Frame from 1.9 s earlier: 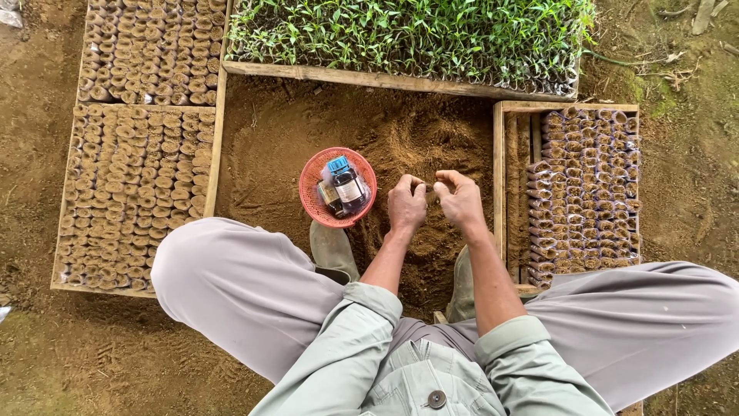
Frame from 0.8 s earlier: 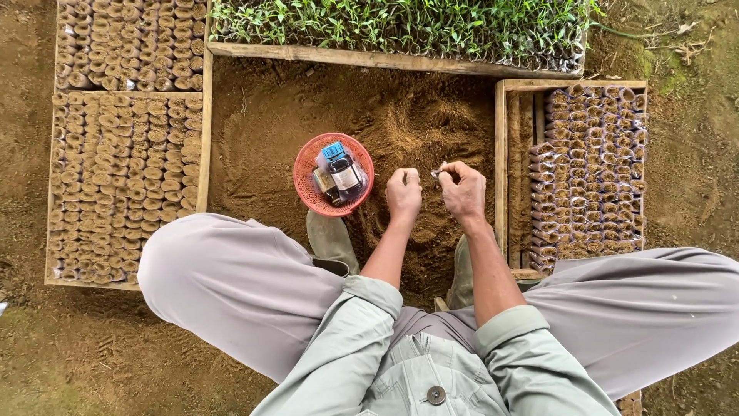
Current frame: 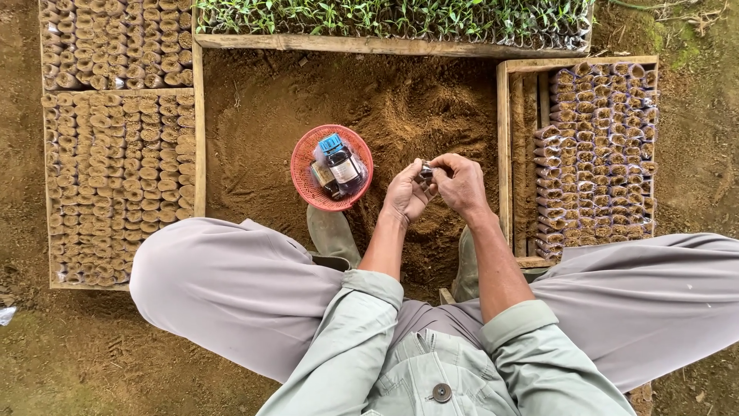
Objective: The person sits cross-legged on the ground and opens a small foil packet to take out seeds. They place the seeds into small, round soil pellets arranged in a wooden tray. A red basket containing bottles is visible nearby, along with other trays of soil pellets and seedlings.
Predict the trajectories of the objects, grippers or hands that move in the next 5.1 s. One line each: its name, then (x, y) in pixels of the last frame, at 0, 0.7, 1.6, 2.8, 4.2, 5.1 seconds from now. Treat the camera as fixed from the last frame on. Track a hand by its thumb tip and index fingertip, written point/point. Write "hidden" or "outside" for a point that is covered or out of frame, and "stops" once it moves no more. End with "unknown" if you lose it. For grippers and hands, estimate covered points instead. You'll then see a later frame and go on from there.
right hand: (432, 171)/(427, 169) (416, 219)/(423, 205) (446, 159)/(438, 159) (432, 179)/(434, 177) (434, 171)/(437, 170) (435, 173)/(431, 167)

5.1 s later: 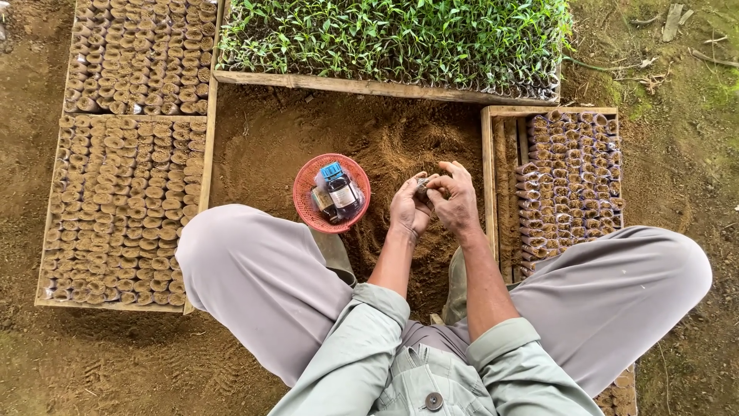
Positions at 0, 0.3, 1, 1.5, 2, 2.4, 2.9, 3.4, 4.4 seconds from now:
left hand: (411, 177)/(421, 172) (412, 184)/(422, 184) (407, 180)/(414, 173) (411, 182)/(413, 171) (415, 185)/(413, 172) (412, 183)/(414, 172) (415, 184)/(417, 177) (406, 183)/(410, 177) (402, 181)/(407, 168)
right hand: (432, 193)/(428, 187) (430, 190)/(429, 186) (429, 189)/(428, 168) (421, 187)/(424, 189) (418, 192)/(422, 190) (428, 186)/(428, 174) (431, 178)/(428, 183) (419, 197)/(421, 196) (407, 241)/(409, 225)

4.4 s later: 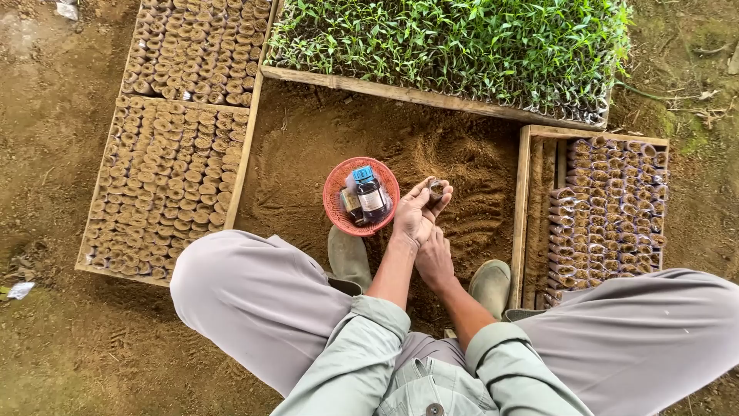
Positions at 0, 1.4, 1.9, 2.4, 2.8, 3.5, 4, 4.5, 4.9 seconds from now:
small clear plastic seedling bag: (434, 192) (439, 189) (450, 192) (457, 199) (462, 200) (463, 199) (456, 198) (432, 196) (437, 197)
left hand: (423, 189)/(429, 177) (432, 185)/(436, 174) (441, 182)/(449, 175) (452, 184)/(462, 181) (450, 185)/(460, 183) (450, 180)/(465, 183) (436, 181)/(457, 185) (411, 181)/(436, 184) (418, 181)/(442, 188)
right hand: (422, 249)/(425, 234) (450, 184)/(438, 181) (446, 187)/(454, 176) (462, 187)/(459, 184) (480, 188)/(480, 183) (467, 187)/(468, 190) (453, 188)/(458, 210) (427, 242)/(436, 244) (429, 254)/(429, 250)

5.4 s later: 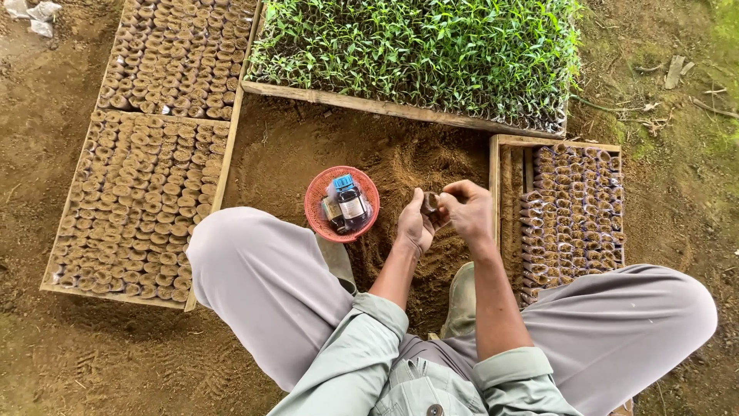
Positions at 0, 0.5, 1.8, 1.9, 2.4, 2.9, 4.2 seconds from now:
small clear plastic seedling bag: (431, 205) (437, 210) (439, 222) (438, 222) (444, 223) (444, 220) (514, 190)
left hand: (413, 187)/(433, 195) (424, 189)/(444, 200) (436, 207)/(437, 215) (435, 206)/(436, 215) (437, 209)/(438, 217) (439, 201)/(445, 217) (487, 206)/(485, 200)
right hand: (440, 195)/(442, 190) (436, 202)/(440, 192) (442, 212)/(445, 209) (443, 212)/(444, 210) (448, 216)/(443, 211) (453, 220)/(451, 216) (526, 190)/(521, 184)

